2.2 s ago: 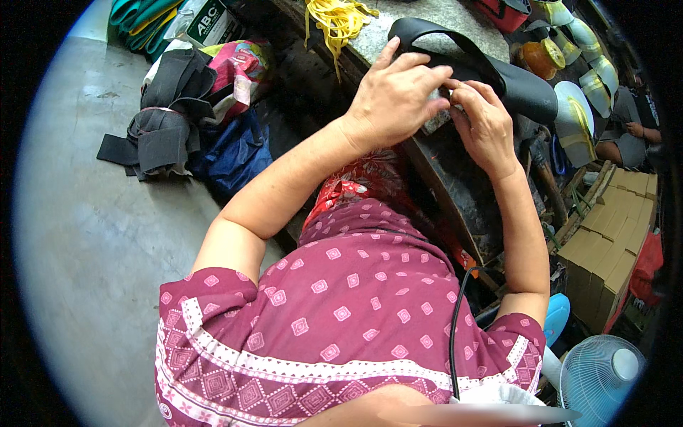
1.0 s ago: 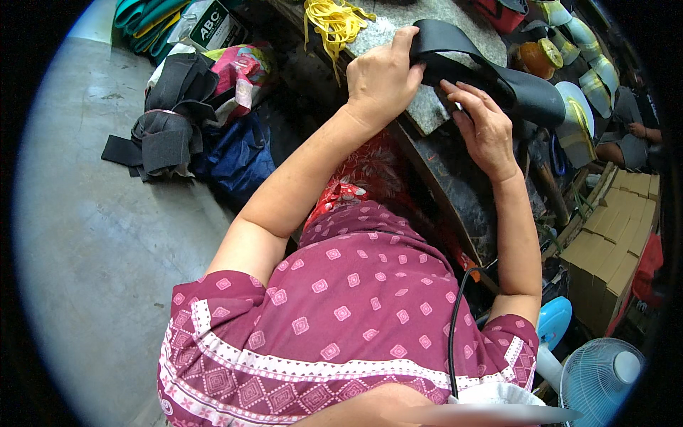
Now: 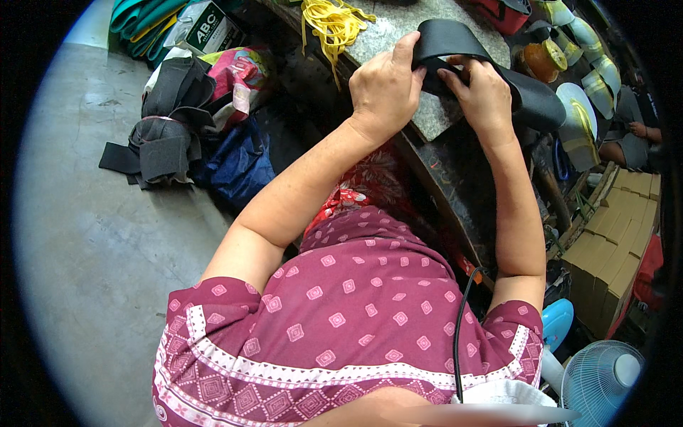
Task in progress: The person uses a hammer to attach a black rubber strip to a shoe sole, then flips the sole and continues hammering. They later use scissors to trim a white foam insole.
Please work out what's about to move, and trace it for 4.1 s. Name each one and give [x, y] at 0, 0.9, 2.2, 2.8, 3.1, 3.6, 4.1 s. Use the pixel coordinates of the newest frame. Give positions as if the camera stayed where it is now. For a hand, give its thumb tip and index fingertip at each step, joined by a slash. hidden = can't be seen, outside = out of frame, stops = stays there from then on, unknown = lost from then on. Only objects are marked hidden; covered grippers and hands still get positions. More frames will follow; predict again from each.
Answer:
black leather shoe upper: [507, 81] [500, 81] [500, 89] [495, 75] [489, 75] [477, 113] [485, 104]
left hand: [420, 73]/[413, 34] [425, 69]/[423, 36] [432, 126]/[437, 94] [434, 99]/[437, 91] [434, 94]/[430, 83] [465, 132]/[448, 116] [456, 215]/[463, 195]
right hand: [441, 71]/[452, 61] [439, 69]/[438, 54] [460, 120]/[448, 101] [457, 106]/[458, 92] [481, 101]/[487, 98] [486, 118]/[494, 106] [540, 113]/[499, 102]

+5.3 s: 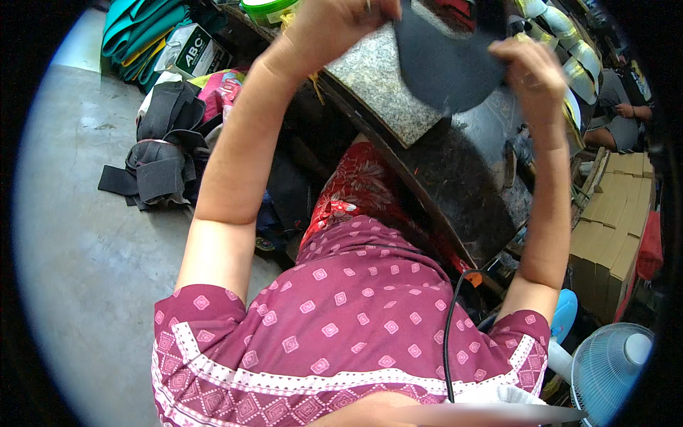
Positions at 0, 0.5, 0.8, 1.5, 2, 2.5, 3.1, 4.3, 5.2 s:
black leather shoe upper: [448, 59] [439, 98] [436, 92] [421, 101] [421, 100] [431, 94] [426, 99] [426, 65] [370, 36]
hammer with wooden handle: [523, 165] [523, 165] [523, 165] [471, 103] [496, 92] [519, 94] [476, 112] [534, 114] [519, 131]
left hand: [389, 29]/[392, 14] [412, 112]/[435, 97] [423, 133]/[429, 101] [420, 137]/[415, 119] [419, 134]/[410, 125] [439, 146]/[456, 132] [417, 136]/[425, 122] [383, 88]/[390, 72] [329, 57]/[340, 45]
right hand: [509, 57]/[501, 48] [475, 110]/[462, 94] [513, 144]/[522, 119] [480, 116]/[483, 92] [507, 113]/[514, 86] [518, 126]/[528, 99] [486, 125]/[488, 102] [540, 129]/[538, 111] [526, 147]/[527, 128]

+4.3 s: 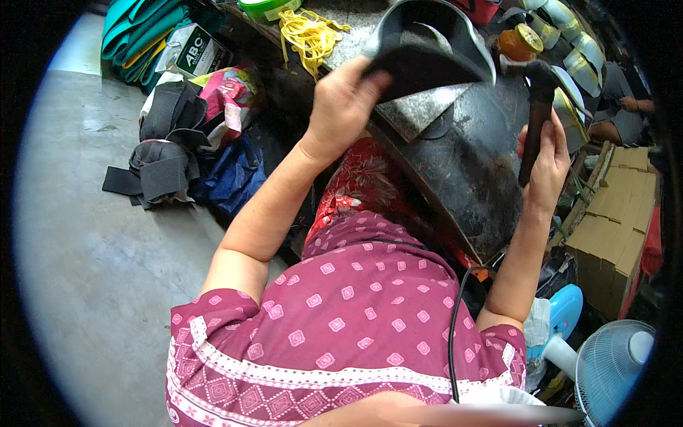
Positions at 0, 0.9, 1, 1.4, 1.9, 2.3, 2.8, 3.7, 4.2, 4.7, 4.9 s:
black leather shoe upper: [427, 59] [370, 31] [369, 33] [375, 33] [446, 82] [435, 83] [435, 70] [431, 71] [436, 78] [439, 66] [442, 86]
hammer with wooden handle: [538, 107] [523, 125] [522, 125] [521, 121] [549, 101] [473, 97] [456, 103] [458, 105] [458, 99] [449, 101] [491, 112]
left hand: [384, 82]/[391, 66] [329, 53]/[340, 40] [332, 54]/[341, 40] [321, 41]/[319, 19] [440, 131]/[454, 122] [416, 140]/[428, 127] [385, 58]/[395, 52] [391, 111]/[406, 99] [397, 111]/[398, 114] [393, 103]/[397, 104] [389, 103]/[394, 105]
right hand: [544, 122]/[542, 104] [530, 141]/[531, 121] [529, 140]/[529, 121] [529, 136]/[529, 117] [550, 133]/[560, 103] [489, 113]/[492, 89] [470, 123]/[472, 99] [472, 121]/[478, 94] [476, 109]/[483, 79] [463, 122]/[467, 97] [501, 130]/[507, 109]

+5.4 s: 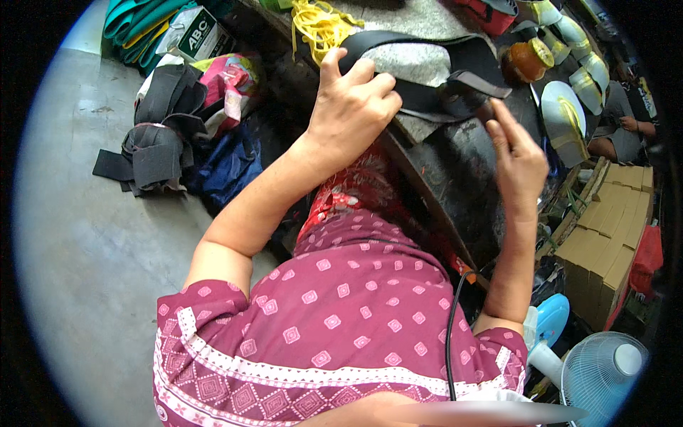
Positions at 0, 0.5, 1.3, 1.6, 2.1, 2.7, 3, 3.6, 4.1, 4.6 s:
black leather shoe upper: [432, 83] [433, 73] [526, 67] [489, 41] [452, 55] [466, 34] [406, 60] [431, 48] [391, 76] [387, 66]
hammer with wooden handle: [478, 100] [473, 99] [521, 103] [472, 79] [489, 63] [454, 68] [464, 73] [466, 74] [487, 84] [485, 87]
left hand: [383, 104]/[382, 109] [412, 124]/[422, 119] [512, 50]/[523, 21] [440, 5]/outside [419, 16]/outside [417, 16]/outside [396, 67]/[379, 48] [426, 64]/[395, 17] [390, 106]/[378, 88] [389, 97]/[380, 100]
right hand: [490, 118]/[496, 95] [477, 119]/[484, 93] [526, 129]/[535, 107] [485, 100]/[489, 77] [487, 91]/[491, 66] [463, 85]/[466, 63] [473, 94]/[479, 68] [476, 97]/[479, 73] [491, 100]/[495, 76] [491, 105]/[498, 80]

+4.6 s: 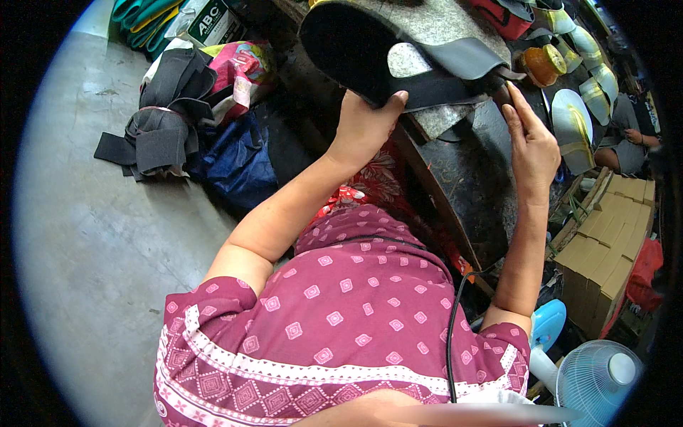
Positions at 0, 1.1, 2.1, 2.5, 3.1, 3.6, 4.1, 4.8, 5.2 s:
black leather shoe upper: [403, 62] [414, 71] [423, 40] [487, 148] [431, 104] [428, 103] [435, 96] [440, 97] [447, 97]
hammer with wooden handle: [499, 90] [482, 93] [509, 87] [616, 122] [573, 102] [526, 80] [482, 81] [466, 74] [506, 66]
left hand: [404, 93]/[395, 95] [408, 103]/[398, 129] [467, 110]/[467, 99] [439, 46]/[450, 26] [448, 51]/[449, 31] [454, 34]/[445, 28] [428, 108]/[411, 32] [435, 109]/[422, 30] [448, 125]/[416, 39]
right hand: [504, 108]/[512, 84] [486, 119]/[495, 94] [465, 135]/[487, 90] [562, 145]/[572, 108] [566, 123]/[573, 99] [516, 106]/[531, 78] [496, 104]/[500, 78] [492, 93]/[501, 64] [507, 97]/[517, 67]

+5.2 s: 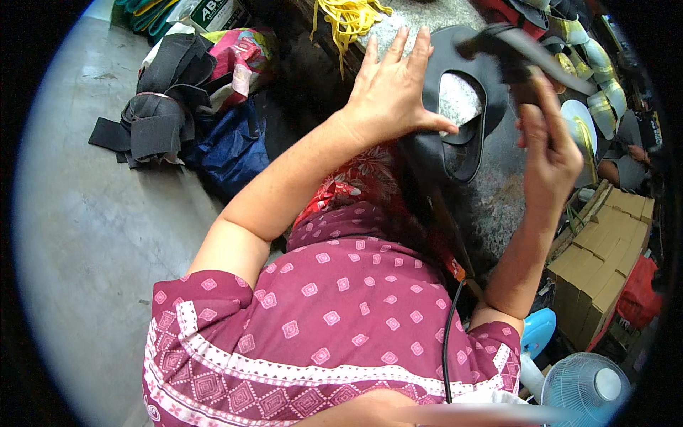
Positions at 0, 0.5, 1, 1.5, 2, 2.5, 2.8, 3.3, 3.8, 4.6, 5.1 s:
black leather shoe upper: [454, 98] [458, 97] [454, 93] [453, 85] [448, 85] [451, 86] [450, 91] stops
hammer with wooden handle: [519, 73] [538, 97] [529, 99] [555, 96] [568, 124] [517, 87] [518, 89] [529, 71] [540, 136] [536, 162] [536, 162]
left hand: [452, 127]/[426, 36] [452, 128]/[426, 23] [441, 113]/[416, 24] [451, 118]/[444, 29] [443, 125]/[444, 34] [459, 134]/[443, 39] [446, 105]/[420, 31] [442, 121]/[412, 18] [446, 107]/[422, 30] [382, 106]/[380, 86] [394, 100]/[390, 76]
right hand: [517, 105]/[529, 75] [518, 126]/[531, 96] [527, 122]/[538, 102] [550, 123]/[566, 98] [533, 143]/[549, 120] [521, 121]/[533, 102] [522, 116]/[530, 93] [521, 101]/[533, 77] [535, 152]/[548, 133] unknown

